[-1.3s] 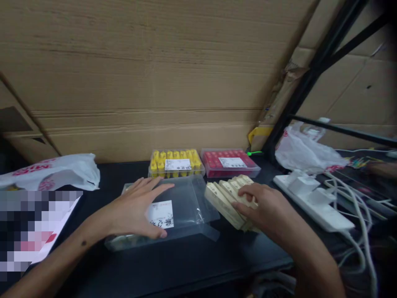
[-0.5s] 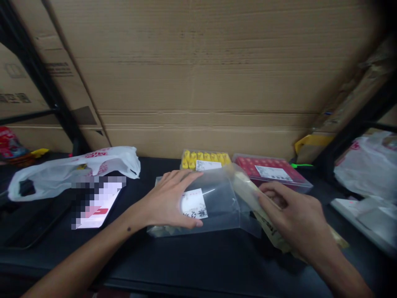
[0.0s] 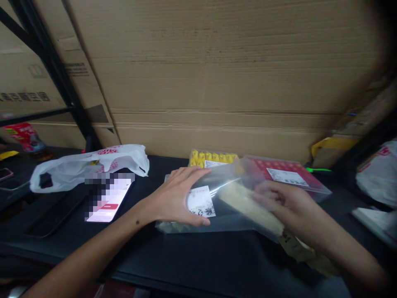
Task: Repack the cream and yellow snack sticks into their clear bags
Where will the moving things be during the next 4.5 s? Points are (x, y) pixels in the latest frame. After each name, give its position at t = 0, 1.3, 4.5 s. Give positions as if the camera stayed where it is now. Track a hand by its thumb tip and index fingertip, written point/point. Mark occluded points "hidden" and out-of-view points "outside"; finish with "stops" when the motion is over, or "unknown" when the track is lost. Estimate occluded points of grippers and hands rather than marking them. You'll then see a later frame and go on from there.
right hand: (251, 196)/(251, 206) (260, 190)/(257, 197) (311, 160)/(318, 168)

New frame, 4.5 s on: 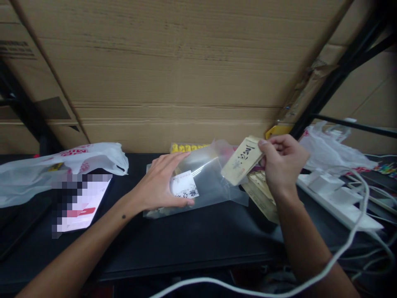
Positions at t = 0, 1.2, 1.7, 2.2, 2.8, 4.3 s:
clear plastic box with white label: (191, 182) (195, 188) (197, 195) (197, 192) (184, 176) (193, 190)
cream snack packet: (242, 161) (206, 184) (198, 192) (189, 187) (181, 171) (177, 188)
cream snack packet: hidden hidden (266, 195) (266, 195) (261, 198) (187, 187)
left hand: (191, 203)/(191, 154) (144, 154)/(150, 153) (163, 173)/(160, 166) (161, 171)/(159, 169) (156, 164)/(155, 158) (165, 170)/(165, 167)
right hand: (263, 140)/(268, 146) (216, 171)/(213, 173) (204, 187)/(208, 188) (203, 184)/(193, 176) (252, 163)/(253, 168) (225, 183)/(213, 179)

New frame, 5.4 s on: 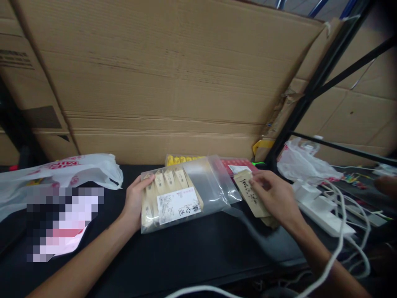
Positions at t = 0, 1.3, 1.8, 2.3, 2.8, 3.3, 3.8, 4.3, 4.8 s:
clear plastic box with white label: (185, 195) hidden (183, 193) (186, 198) (188, 204) stops
cream snack packet: (172, 195) hidden (169, 194) (172, 198) (175, 203) (173, 199) (164, 204) stops
cream snack packet: (184, 192) hidden (181, 192) (184, 196) (188, 202) (187, 198) (177, 202) stops
cream snack packet: (251, 194) hidden (192, 189) (195, 194) (200, 201) (198, 196) (188, 200) stops
cream snack packet: hidden (259, 204) (253, 205) (250, 195) (211, 207) (209, 200) (200, 199) stops
cream snack packet: hidden hidden hidden hidden (265, 200) (261, 203) (251, 190) (225, 211) (211, 195)
right hand: (250, 182)/(251, 184) (254, 188)/(257, 192) (255, 194)/(256, 198) (253, 187)/(254, 185) (227, 200)/(216, 197) (255, 189)/(256, 190) (254, 179)/(256, 184) (249, 178)/(228, 182) (256, 170)/(227, 173)

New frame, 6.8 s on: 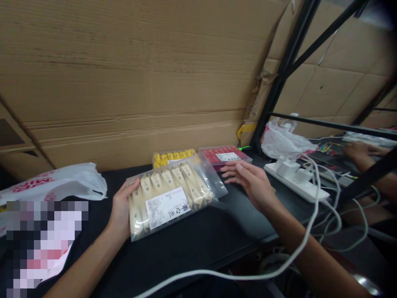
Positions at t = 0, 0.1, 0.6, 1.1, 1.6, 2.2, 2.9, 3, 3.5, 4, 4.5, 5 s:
clear plastic box with white label: (173, 198) (175, 198) (175, 200) (168, 191) (163, 183) (191, 175) (195, 184) (197, 185) (193, 182) (196, 182) stops
cream snack packet: (149, 204) (149, 204) (150, 206) (144, 202) (141, 197) hidden hidden hidden hidden hidden hidden hidden
cream snack packet: (159, 199) (160, 199) (161, 202) (156, 197) (150, 189) hidden hidden hidden hidden hidden hidden hidden
cream snack packet: (171, 195) (171, 195) (172, 198) (166, 190) (160, 182) hidden hidden hidden hidden hidden hidden hidden
cream snack packet: (182, 190) (183, 190) (184, 192) (177, 183) (169, 174) hidden hidden hidden hidden hidden hidden hidden
cream snack packet: (192, 185) (193, 185) (194, 188) (185, 177) (177, 165) (193, 163) (200, 172) (203, 172) stops
cream snack packet: (203, 184) (204, 183) (205, 188) (194, 170) (187, 158) (195, 153) (195, 164) (197, 165) (193, 167) (196, 166) stops
cream snack packet: hidden (245, 177) (217, 178) (200, 167) (195, 155) (197, 139) (200, 148) (202, 149) (197, 150) (200, 150) (201, 149) (201, 152)
left hand: (145, 183)/(145, 175) (145, 183)/(145, 176) (145, 183)/(145, 177) (137, 182)/(140, 176) (128, 181)/(135, 173) (163, 202)/(158, 186) (177, 164)/(175, 161) (176, 154)/(175, 163) (177, 156)/(172, 143) (184, 149)/(180, 150) (184, 150)/(179, 146) (184, 151)/(181, 151)
right hand: (235, 166)/(227, 166) (238, 171)/(237, 167) (221, 170)/(221, 170) (223, 159)/(204, 164) (218, 186)/(217, 167) (215, 158)/(222, 141) (221, 159)/(214, 153) (222, 148)/(216, 155) (212, 150)/(209, 142) (212, 141)/(207, 145) (209, 134)/(206, 141) (208, 137)/(204, 146)

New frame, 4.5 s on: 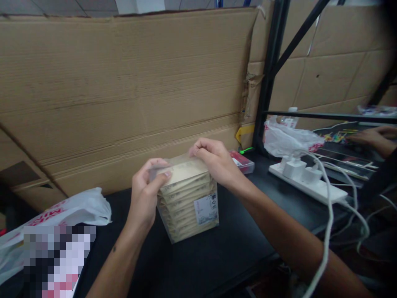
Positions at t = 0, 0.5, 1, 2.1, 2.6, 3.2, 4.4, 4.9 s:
left hand: (172, 172)/(168, 167) (172, 172)/(171, 172) (167, 167)/(172, 167) (159, 170)/(168, 170) (162, 168)/(167, 170) (156, 172)/(167, 176) (169, 175)/(168, 169) (188, 191)/(194, 172)
right hand: (196, 151)/(194, 158) (196, 154)/(193, 163) (201, 156)/(200, 164) (197, 157)/(198, 166) (198, 156)/(195, 163) (196, 158)/(197, 167) (193, 154)/(195, 159) (191, 153)/(192, 159)

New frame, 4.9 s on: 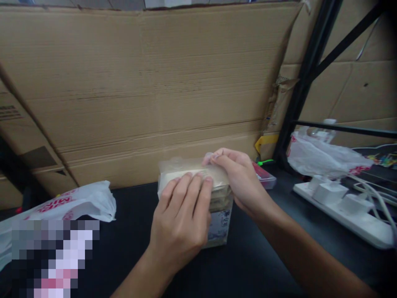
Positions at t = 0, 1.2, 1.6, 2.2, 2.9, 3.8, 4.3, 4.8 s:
clear plastic box with white label: (197, 204) (196, 207) (197, 210) stops
cream snack packet: hidden hidden (198, 203) (198, 210) (197, 210) (199, 216) (197, 213) (196, 208)
cream snack packet: hidden hidden (198, 193) (198, 200) (197, 200) (199, 207) (197, 204) (196, 198)
cream snack packet: (194, 176) (189, 179) (196, 177) (196, 183) (196, 184) (199, 191) (196, 189) (196, 183)
left hand: (201, 202)/(211, 181) (219, 207)/(217, 180) (178, 190)/(182, 173) (172, 174)/(178, 177) (169, 189)/(181, 181) (178, 183)/(184, 178) (179, 183)/(180, 179) (163, 174)/(171, 172)
right hand: (209, 158)/(209, 165) (213, 166)/(211, 174) (211, 168)/(214, 178) (216, 169)/(213, 173) (213, 178)/(213, 178) (214, 179)/(209, 178) (211, 178)/(204, 176) (216, 196)/(205, 174)

